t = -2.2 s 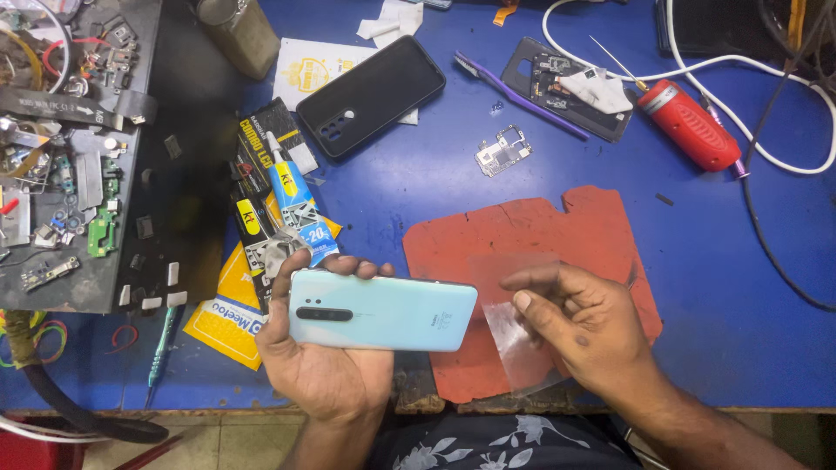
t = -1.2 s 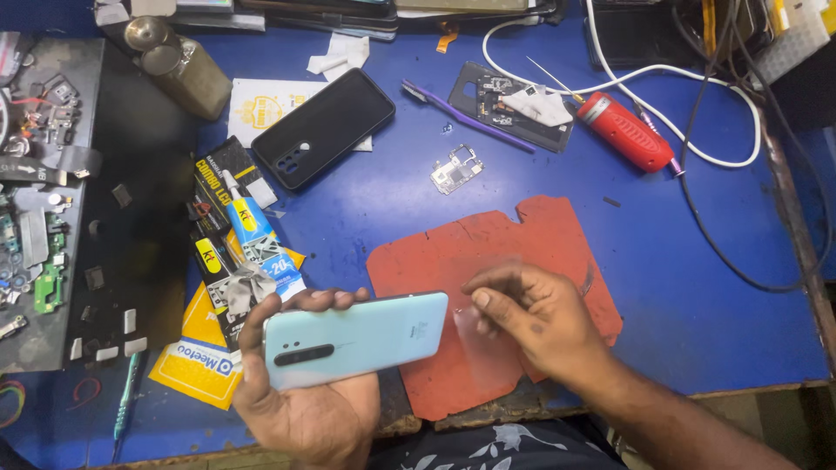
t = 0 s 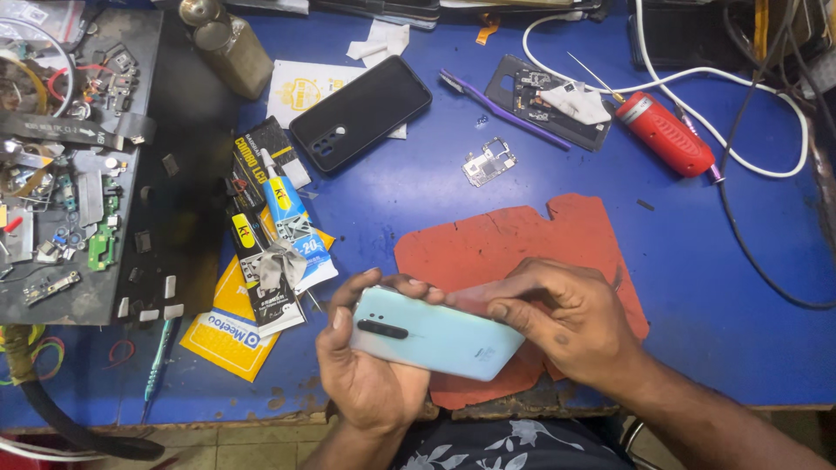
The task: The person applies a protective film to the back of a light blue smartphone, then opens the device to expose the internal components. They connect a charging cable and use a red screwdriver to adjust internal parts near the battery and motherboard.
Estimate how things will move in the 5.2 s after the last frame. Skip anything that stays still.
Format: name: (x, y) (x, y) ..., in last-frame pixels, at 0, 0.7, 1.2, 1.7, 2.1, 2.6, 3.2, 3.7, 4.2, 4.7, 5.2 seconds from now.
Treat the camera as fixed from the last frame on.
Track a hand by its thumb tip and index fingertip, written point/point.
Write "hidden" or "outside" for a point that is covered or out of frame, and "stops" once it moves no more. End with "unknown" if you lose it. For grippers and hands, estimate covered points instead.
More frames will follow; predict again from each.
light blue smartphone: (436, 334) (451, 340) (425, 330) (413, 325) (437, 332) (465, 347) (437, 338) (417, 332) (457, 349) (470, 359) (428, 341)
clear plastic film sheet: (494, 299) (507, 318) (485, 311) (535, 316) (519, 311) (504, 301) (505, 311) (530, 334) (528, 319) (510, 303) (570, 380)
left hand: (336, 316)/(372, 275) (363, 321)/(403, 291) (324, 313)/(363, 277) (307, 308)/(341, 267) (347, 319)/(379, 287) (383, 323)/(421, 297) (355, 315)/(390, 286) (323, 313)/(355, 279) (376, 317)/(411, 291) (394, 325)/(434, 301) (339, 309)/(374, 279)
right hand: (496, 311)/(488, 305) (489, 318)/(490, 316) (517, 352)/(483, 306) (522, 377)/(486, 291) (492, 327)/(493, 320) (482, 302)/(479, 295) (526, 350)/(495, 299) (534, 388)/(500, 318) (496, 334)/(497, 331) (480, 307)/(478, 300) (522, 366)/(488, 309)

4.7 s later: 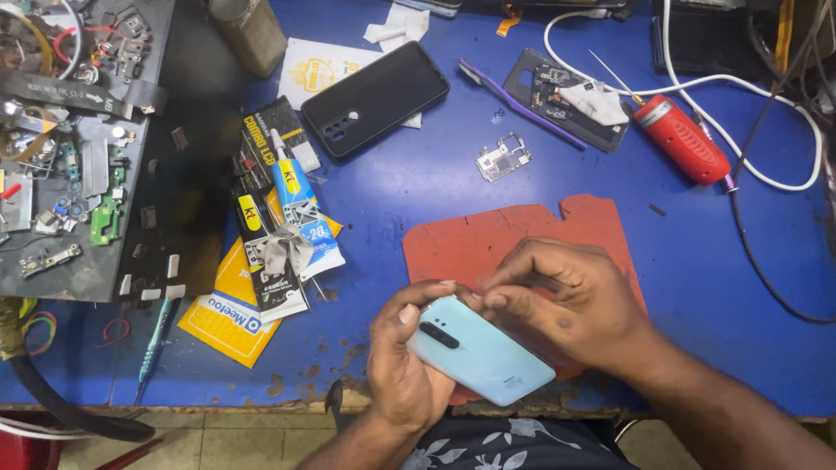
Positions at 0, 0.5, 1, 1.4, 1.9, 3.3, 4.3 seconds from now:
light blue smartphone: (479, 351) (439, 330) (422, 321) (413, 309) (400, 303) (406, 308) (406, 309)
clear plastic film sheet: (525, 298) (576, 379) (550, 343) (542, 326) (531, 305) (528, 309) (531, 297)
left hand: (404, 312)/(446, 291) (349, 293)/(387, 264) (321, 296)/(356, 260) (316, 293)/(345, 251) (292, 292)/(315, 247) (295, 306)/(325, 265) (297, 305)/(322, 259)
right hand: (494, 299)/(492, 292) (528, 362)/(497, 303) (528, 339)/(523, 331) (486, 365)/(502, 262) (553, 315)/(545, 302) (551, 319)/(545, 295) (536, 315)/(519, 301)

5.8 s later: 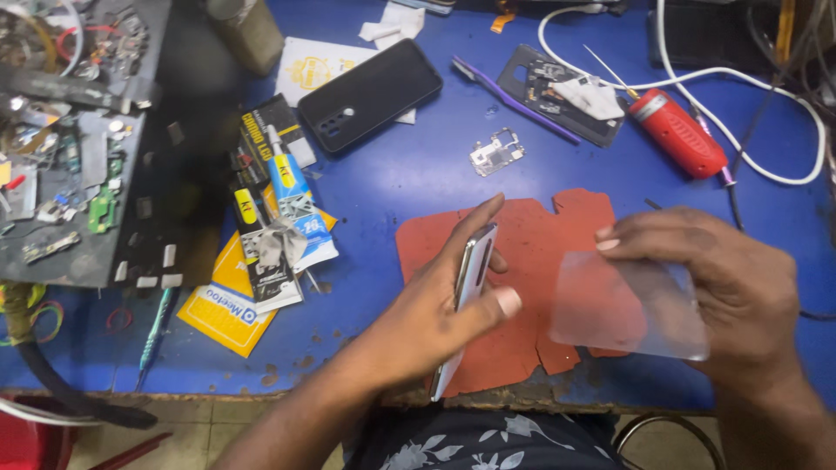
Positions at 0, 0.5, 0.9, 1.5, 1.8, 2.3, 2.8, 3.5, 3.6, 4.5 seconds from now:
light blue smartphone: (464, 308) (501, 310) (501, 309) (498, 310) (488, 316) (461, 311) stops
clear plastic film sheet: (627, 305) (579, 325) (575, 324) (536, 326) (521, 276) (498, 234) (514, 246) (522, 252) (528, 258) (531, 258)
left hand: (518, 304)/(495, 197) (560, 351)/(522, 218) (563, 358)/(523, 215) (553, 366)/(533, 222) (529, 341)/(531, 247) (487, 270)/(513, 252) (469, 257)/(511, 281) (467, 253)/(510, 290) (460, 252)/(511, 280) (459, 251)/(513, 278)
right hand: (615, 267)/(623, 243) (574, 281)/(569, 257) (580, 273)/(569, 249) (582, 281)/(544, 256) (583, 261)/(520, 235) (528, 260)/(494, 229) (535, 273)/(538, 255) (531, 271)/(536, 267) (534, 281)/(540, 275) (530, 281)/(550, 272)

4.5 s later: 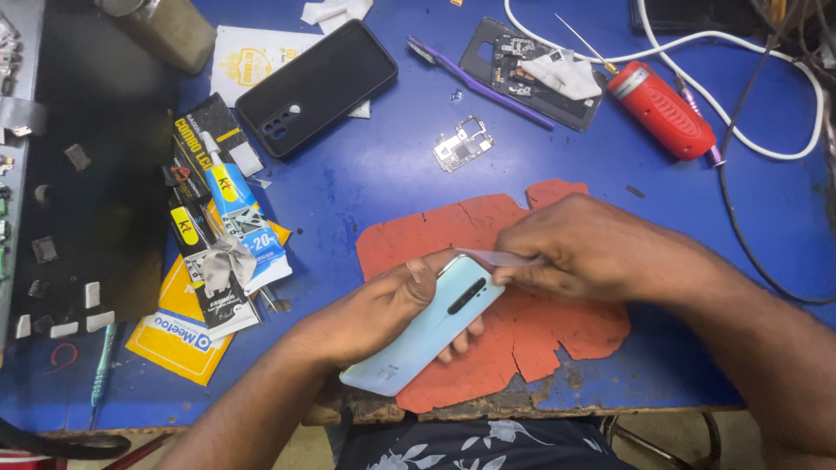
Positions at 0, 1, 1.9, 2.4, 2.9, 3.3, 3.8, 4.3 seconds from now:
light blue smartphone: (425, 326) (421, 324) (440, 334) (437, 335) (438, 338) (441, 339) (441, 345) (428, 328)
clear plastic film sheet: (503, 260) (519, 274) (515, 253) (509, 248) (518, 267) (515, 273) (515, 277) (529, 250)
left hand: (419, 263)/(486, 281) (415, 261)/(485, 287) (442, 263)/(488, 295) (432, 258)/(492, 309) (446, 267)/(498, 292) (451, 272)/(503, 280) (458, 279)/(506, 297) (411, 259)/(486, 275)
right hand: (502, 286)/(524, 273) (506, 292)/(533, 279) (489, 273)/(500, 262) (491, 272)/(490, 248) (499, 277)/(499, 260) (502, 278)/(503, 262) (503, 284)/(492, 274) (507, 284)/(501, 266)

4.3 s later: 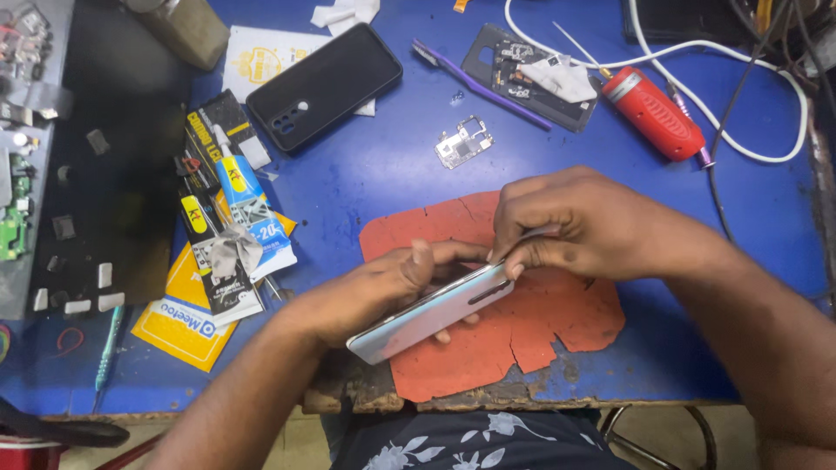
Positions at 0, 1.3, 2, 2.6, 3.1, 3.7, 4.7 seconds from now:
light blue smartphone: (431, 313) (439, 286) (396, 255) (384, 251) (379, 253) (363, 251) (377, 269)
clear plastic film sheet: (529, 239) (533, 333) (512, 340) (511, 349) (506, 359) (490, 359) (527, 331)
left hand: (417, 243)/(487, 265) (324, 237)/(440, 197) (259, 240)/(373, 176) (239, 250)/(344, 179) (235, 268)/(334, 178) (213, 275)/(304, 179) (224, 272)/(336, 199)
right hand: (508, 272)/(502, 255) (498, 252)/(494, 256) (502, 299)/(504, 244) (489, 298)/(488, 308) (479, 299)/(480, 312) (471, 320)/(470, 330) (518, 296)/(505, 282)

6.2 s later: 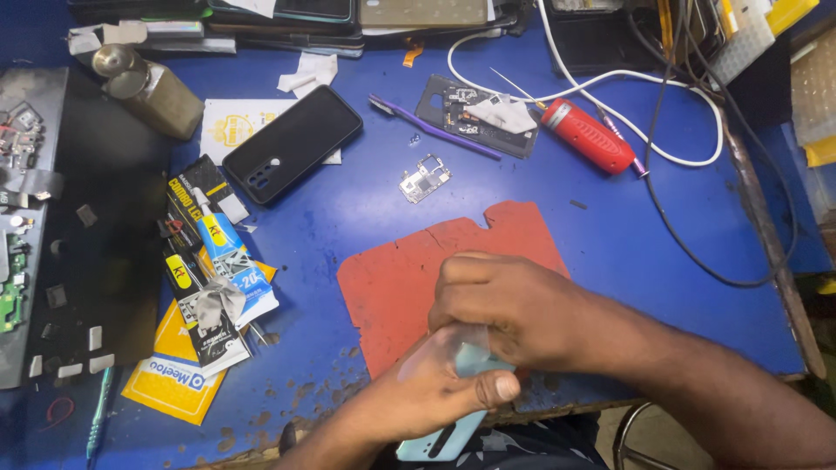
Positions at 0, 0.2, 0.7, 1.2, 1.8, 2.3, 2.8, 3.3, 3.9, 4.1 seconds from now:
light blue smartphone: (455, 398) (453, 383) (388, 322) (392, 332) (408, 340) (408, 339) (405, 339) (408, 338) (417, 345) (414, 344)
clear plastic film sheet: (447, 350) (470, 306) (478, 303) (483, 301) (451, 297) (469, 302) (463, 312) (485, 314) (451, 305) (467, 319)
left hand: (517, 385)/(507, 336) (457, 350)/(481, 288) (278, 303)/(336, 266) (302, 315)/(344, 278) (330, 319)/(372, 294) (335, 317)/(377, 291) (332, 322)/(372, 294) (333, 316)/(358, 297) (347, 324)/(372, 302) (343, 323)/(370, 303)
right hand: (454, 337)/(445, 326) (472, 319)/(465, 304) (467, 300)/(459, 293) (465, 320)/(463, 318) (442, 317)/(441, 310) (448, 320)/(447, 315) (439, 325)/(438, 319) (460, 326)/(459, 326) (428, 307)/(431, 295) (443, 314)/(443, 309)

